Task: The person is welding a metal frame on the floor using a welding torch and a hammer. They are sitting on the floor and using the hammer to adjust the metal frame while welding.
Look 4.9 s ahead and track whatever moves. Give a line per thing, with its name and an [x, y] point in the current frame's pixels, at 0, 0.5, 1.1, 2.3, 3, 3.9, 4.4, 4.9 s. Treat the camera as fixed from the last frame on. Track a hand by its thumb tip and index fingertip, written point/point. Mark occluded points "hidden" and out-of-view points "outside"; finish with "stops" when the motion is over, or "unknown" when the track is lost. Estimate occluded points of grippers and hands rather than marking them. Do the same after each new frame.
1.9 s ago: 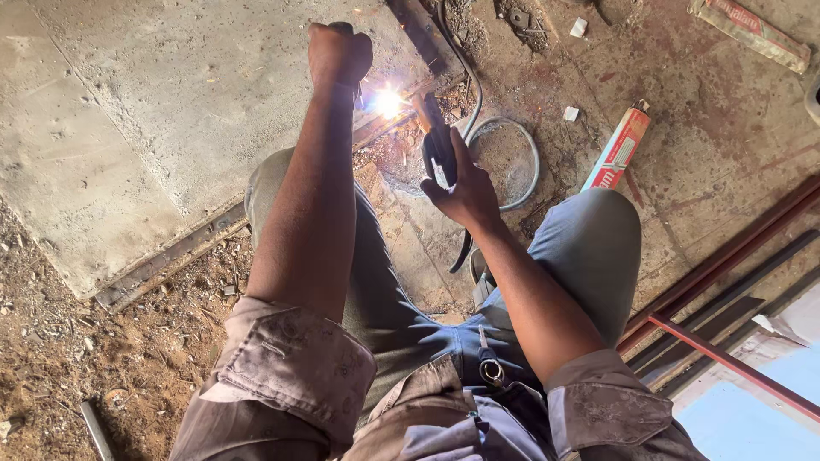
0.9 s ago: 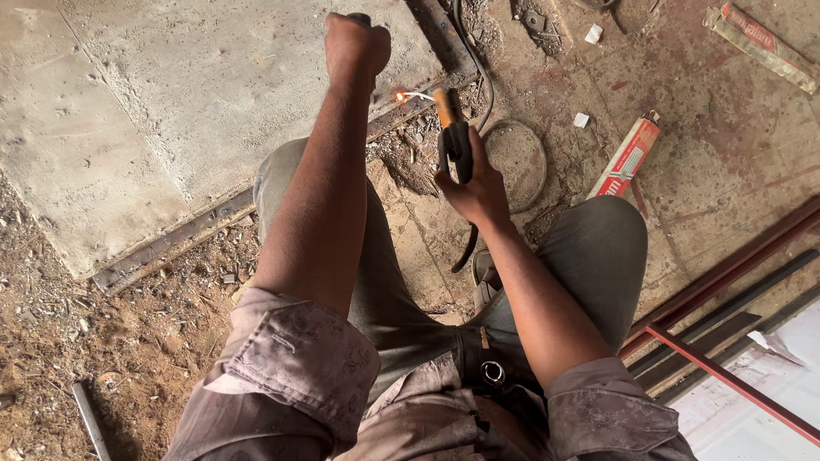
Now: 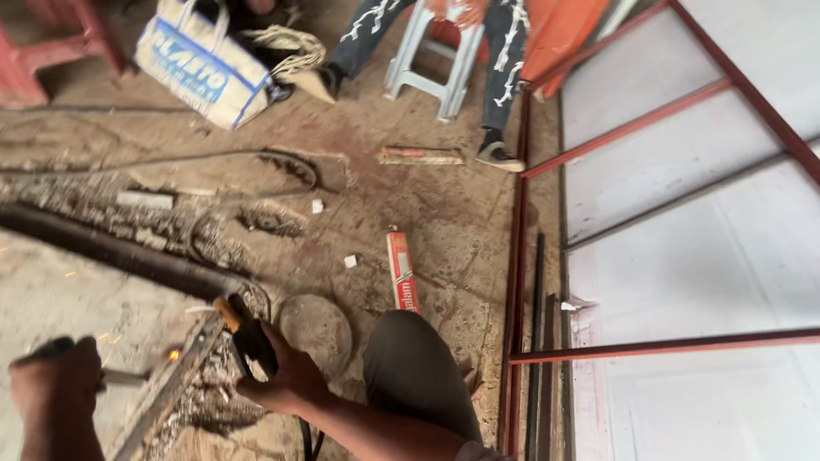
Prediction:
black and orange welding electrode holder: [249, 336] [248, 337] [250, 329] [254, 334] [253, 337] [258, 329] [310, 296] [307, 305]
blue-headed hammer with metal handle: [90, 369] [78, 390] [68, 382] [66, 393] [73, 387] [85, 369] [181, 310] [193, 314]
left hand: [97, 341]/[95, 367] [57, 350]/[67, 371] [34, 359]/[50, 372] [22, 364]/[33, 369] [34, 349]/[37, 373] [54, 325]/[52, 355] [162, 273]/[163, 286] [172, 275]/[174, 287]
right hand: [246, 390]/[272, 325] [232, 383]/[255, 331] [234, 383]/[259, 325] [233, 380]/[262, 332] [231, 383]/[261, 334] [241, 372]/[271, 328] [292, 331]/[321, 294] [293, 337]/[324, 292]

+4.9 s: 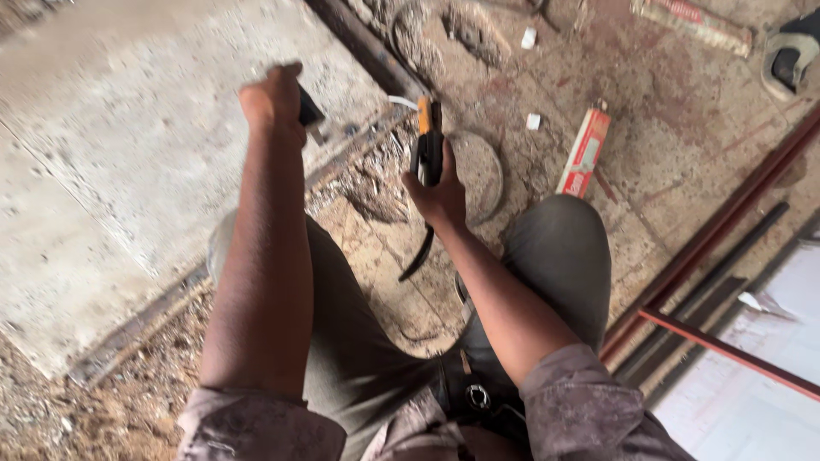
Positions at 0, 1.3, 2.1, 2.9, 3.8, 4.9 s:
black and orange welding electrode holder: [428, 142] [429, 137] [395, 124] [371, 144] [393, 133] [443, 148]
blue-headed hammer with metal handle: [309, 113] [306, 106] [235, 109] [211, 140] [238, 131] [297, 127]
left hand: [293, 58]/[293, 75] [291, 50]/[288, 68] [220, 48]/[227, 71] [182, 76]/[185, 108] [226, 69]/[224, 89] [280, 75]/[274, 89]
right hand: [405, 173]/[450, 133] [406, 168]/[449, 133] [374, 170]/[418, 126] [354, 191]/[391, 139] [384, 175]/[420, 129] [418, 181]/[461, 141]

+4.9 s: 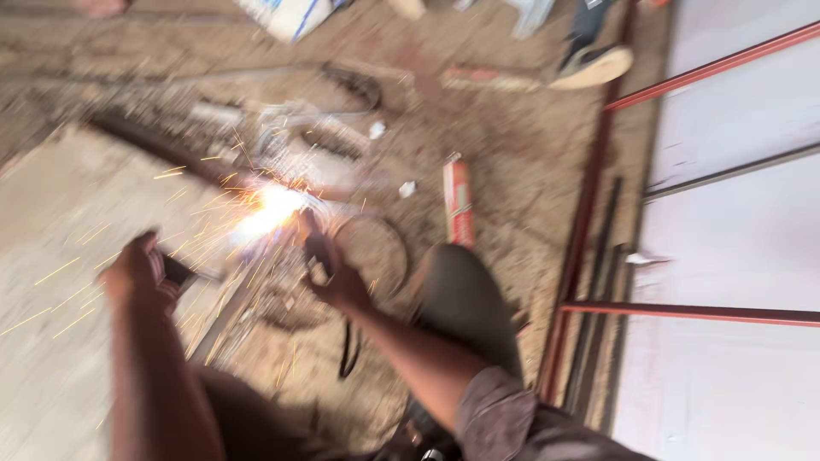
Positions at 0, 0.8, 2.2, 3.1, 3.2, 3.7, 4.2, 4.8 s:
black and orange welding electrode holder: [316, 247] [325, 221] [321, 216] [321, 217] [320, 220] [322, 220] [321, 221] [321, 227]
blue-headed hammer with metal handle: [176, 270] [195, 235] [164, 256] [170, 250] [169, 252] [172, 249] [176, 249] [178, 254]
left hand: [149, 233]/[145, 246] [171, 194]/[169, 212] [124, 237]/[129, 249] [129, 229]/[130, 237] [129, 229]/[129, 237] [134, 227]/[136, 234] [139, 227]/[142, 233] [150, 225]/[153, 231]
right hand: [302, 281]/[332, 237] [314, 256]/[343, 214] [312, 251]/[342, 209] [309, 253]/[339, 209] [309, 254]/[339, 209] [311, 254]/[342, 213] stops

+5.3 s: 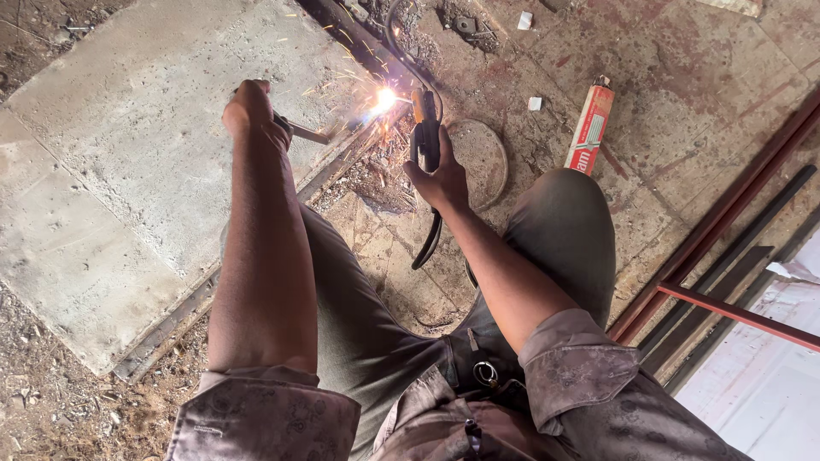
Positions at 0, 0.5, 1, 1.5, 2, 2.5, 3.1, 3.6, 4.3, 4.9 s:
black and orange welding electrode holder: [425, 131] [422, 130] [417, 135] [417, 135] [420, 137] [403, 135] [395, 142] [486, 90] [236, 11] outside
blue-headed hammer with metal handle: [284, 127] [280, 128] [280, 134] [283, 132] [296, 136] [295, 112] [307, 140] outside outside outside
left hand: [258, 84]/[260, 92] [260, 87]/[262, 94] [262, 92]/[260, 97] [265, 89]/[261, 96] [288, 104]/[286, 111] [304, 119]/[292, 109] [301, 136]/[298, 144] outside outside outside
right hand: [406, 166]/[446, 127] [406, 166]/[446, 129] [400, 169]/[440, 129] [400, 169]/[439, 129] [404, 172]/[442, 141] [402, 187]/[439, 147] [402, 215]/[457, 167] [486, 208]/[493, 130] [366, 129]/[365, 68] [253, 36]/[261, 5]

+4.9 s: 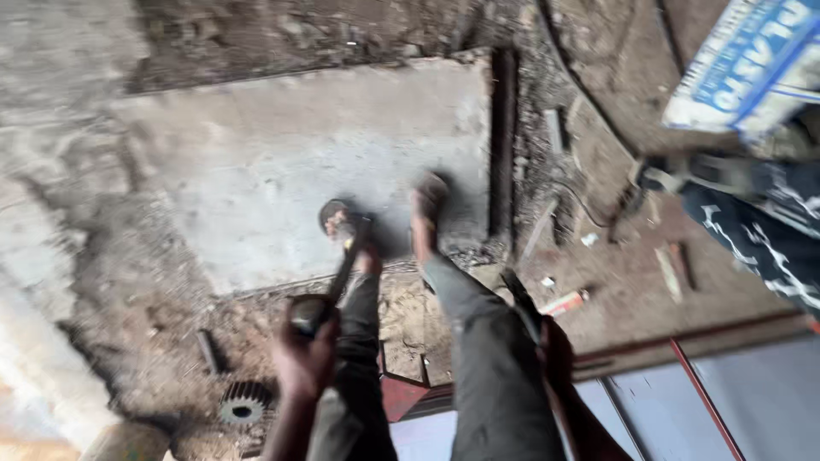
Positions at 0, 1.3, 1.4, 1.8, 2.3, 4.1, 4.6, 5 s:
black and orange welding electrode holder: [523, 307] [514, 102] [481, 100] stops
blue-headed hammer with metal handle: [318, 305] [283, 100] [283, 95] [351, 114] [480, 63] outside [462, 7] [498, 51]
left hand: [335, 317]/[321, 305] [296, 104]/[287, 94] [302, 102]/[293, 92] [354, 109]/[355, 102] [347, 105]/[331, 84] [342, 117]/[325, 93] stops
right hand: [529, 338]/[542, 329] [503, 101]/[524, 96] [451, 93]/[471, 77] [379, 120]/[384, 101] [531, 29]/[501, 39] [454, 2]/outside [453, 13]/[464, 2] [504, 80]/[520, 83]

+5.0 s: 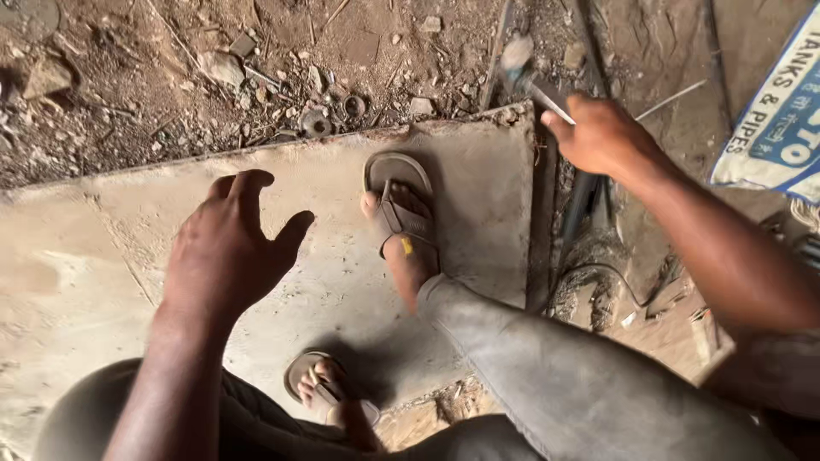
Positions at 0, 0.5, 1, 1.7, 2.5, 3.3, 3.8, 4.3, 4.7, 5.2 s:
blue-headed hammer with metal handle: [528, 79] [526, 120] [627, 157] [499, 136] [473, 161] [473, 87] [395, 177] [406, 150] [466, 36] [314, 28]
left hand: [306, 223]/[259, 181] [321, 219]/[279, 176] [322, 219]/[284, 176] [330, 228]/[291, 185] [329, 234]/[290, 190] [329, 255]/[289, 233] [321, 253]/[288, 227] [328, 259]/[295, 242] [365, 328]/[337, 318] [364, 371]/[347, 344]
right hand: [541, 121]/[563, 123] [501, 146]/[512, 151] [575, 166]/[554, 152] [499, 165]/[502, 165] [505, 180]/[520, 163] [492, 159]/[495, 178] [420, 186]/[440, 196] [421, 183]/[418, 174] [459, 128]/[444, 162] [329, 47]/[362, 96]

